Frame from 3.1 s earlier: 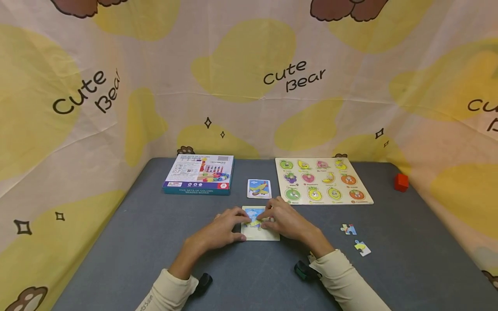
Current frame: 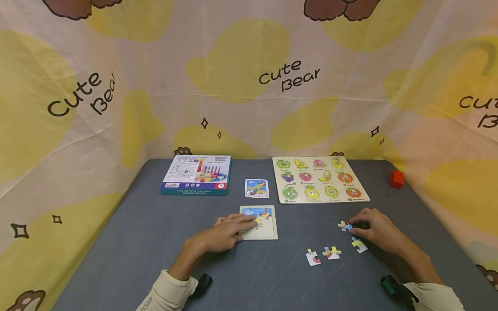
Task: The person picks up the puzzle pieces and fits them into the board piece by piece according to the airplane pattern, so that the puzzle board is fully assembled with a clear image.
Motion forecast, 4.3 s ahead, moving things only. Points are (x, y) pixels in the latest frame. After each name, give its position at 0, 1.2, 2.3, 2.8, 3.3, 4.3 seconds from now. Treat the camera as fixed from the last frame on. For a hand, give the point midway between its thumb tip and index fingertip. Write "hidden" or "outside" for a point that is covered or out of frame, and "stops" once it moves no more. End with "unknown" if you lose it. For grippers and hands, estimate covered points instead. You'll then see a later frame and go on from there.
light blue jigsaw piece: (345, 226) (333, 224) (286, 221) (271, 222) stops
right hand: (346, 229) (334, 228) (287, 225) (272, 225) (267, 224) (263, 224)

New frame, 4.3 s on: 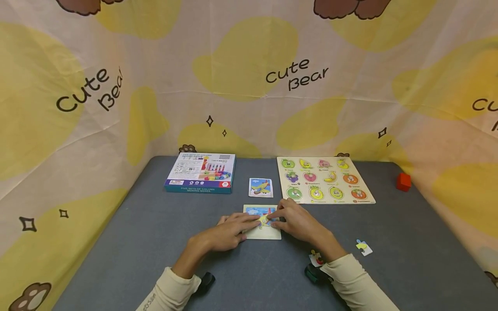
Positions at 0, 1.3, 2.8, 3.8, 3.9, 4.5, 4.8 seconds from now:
white corner jigsaw piece with red spot: (316, 258) (316, 258) (316, 258) (311, 252) (308, 251) (281, 237) (269, 233)
right hand: (267, 224) (270, 222) (314, 261) (310, 256) (307, 254) (281, 241) (269, 236)

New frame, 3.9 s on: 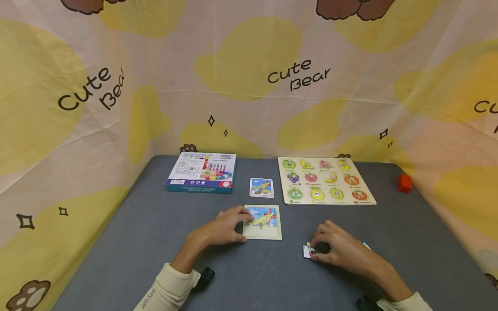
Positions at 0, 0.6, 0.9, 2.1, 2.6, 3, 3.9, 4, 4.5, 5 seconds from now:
white corner jigsaw piece with red spot: (309, 251) (282, 237) (270, 234) (252, 231) stops
right hand: (308, 255) (282, 241) (269, 236) (251, 232) (251, 232) (249, 231) (280, 234) (286, 236) (312, 243) (329, 253)

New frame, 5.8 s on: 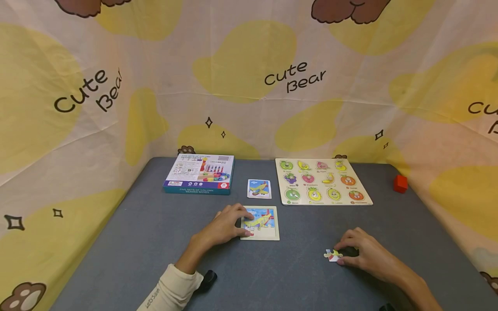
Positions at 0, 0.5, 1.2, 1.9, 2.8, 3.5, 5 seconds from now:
yellow, red and white jigsaw piece: (333, 256) (332, 255) (306, 241) (277, 233) (260, 232) stops
right hand: (332, 258) (333, 258) (307, 244) (278, 234) (260, 233) (256, 235) (267, 229)

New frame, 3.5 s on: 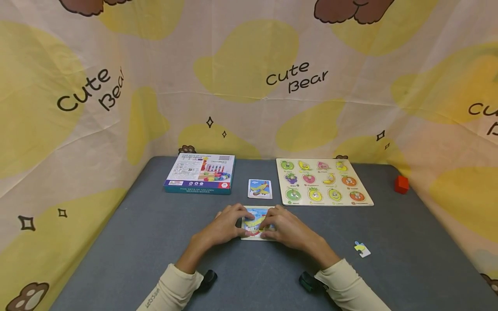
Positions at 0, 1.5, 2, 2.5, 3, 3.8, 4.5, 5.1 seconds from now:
yellow and white jigsaw piece with blue tab: (362, 250) (362, 250) (362, 250) (362, 250) (362, 250) (362, 250) (357, 248) (317, 239)
right hand: (257, 235) (268, 229) (306, 236) (340, 241) (354, 250) (361, 255) (356, 253) (316, 242)

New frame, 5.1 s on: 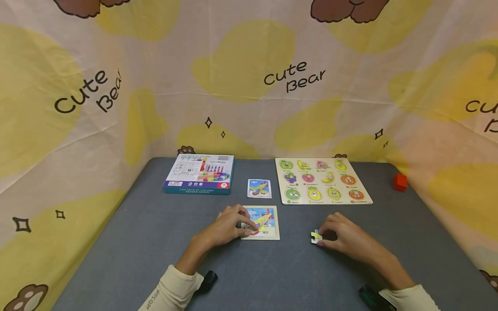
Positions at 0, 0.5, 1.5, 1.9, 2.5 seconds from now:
yellow and white jigsaw piece with blue tab: (317, 238) (289, 231) (269, 231) stops
right hand: (316, 241) (288, 235) (270, 233) stops

